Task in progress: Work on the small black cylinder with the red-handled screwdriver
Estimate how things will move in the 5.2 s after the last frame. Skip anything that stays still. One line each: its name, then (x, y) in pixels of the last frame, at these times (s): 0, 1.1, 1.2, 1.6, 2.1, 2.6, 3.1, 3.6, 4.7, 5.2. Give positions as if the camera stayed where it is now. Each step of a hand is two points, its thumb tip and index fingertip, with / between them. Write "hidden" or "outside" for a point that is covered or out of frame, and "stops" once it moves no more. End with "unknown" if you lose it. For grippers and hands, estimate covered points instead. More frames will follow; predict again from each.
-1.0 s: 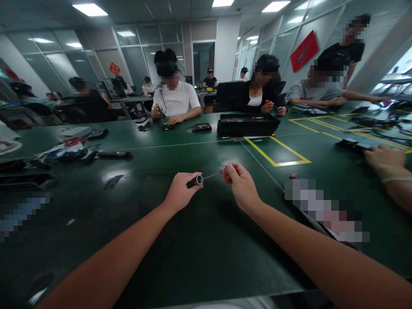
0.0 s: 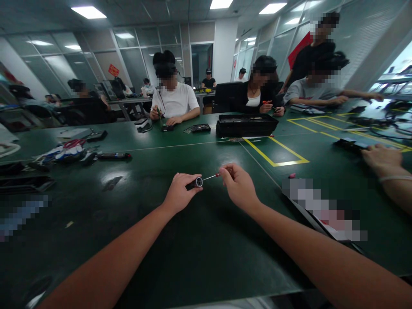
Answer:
right hand: (220, 169)/(219, 174) (225, 165)/(222, 169) (223, 167)/(220, 170) (222, 168)/(219, 170) (223, 167)/(220, 170) (222, 167)/(218, 170) (222, 167)/(220, 170) (218, 168)/(221, 180) (220, 173)/(216, 172) (228, 164)/(226, 171)

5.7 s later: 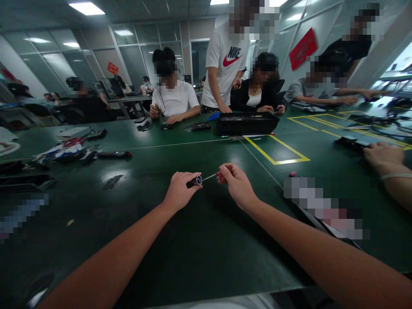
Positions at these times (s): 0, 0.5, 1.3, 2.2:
left hand: (200, 185)/(201, 174) (200, 186)/(201, 174) (199, 181)/(198, 171) (202, 191)/(202, 189)
right hand: (221, 167)/(218, 170) (227, 163)/(225, 166) (229, 163)/(226, 166) (225, 165)/(222, 169)

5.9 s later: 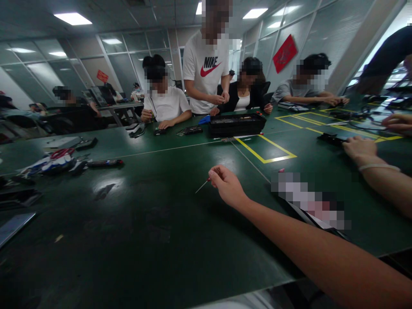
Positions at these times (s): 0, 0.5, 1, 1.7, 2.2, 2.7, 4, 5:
right hand: (209, 172)/(209, 176) (209, 172)/(208, 176) (209, 171)/(208, 176) (211, 171)/(209, 175) (210, 174)/(208, 173) (212, 173)/(209, 172) (211, 167)/(223, 185) (206, 175)/(210, 180)

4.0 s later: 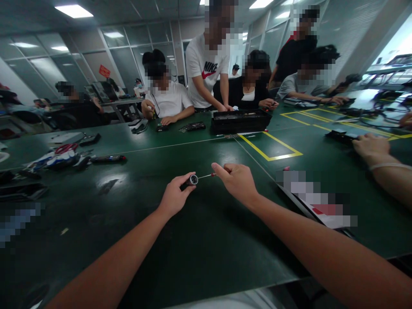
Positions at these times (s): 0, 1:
right hand: (213, 164)/(226, 182) (208, 172)/(213, 178)

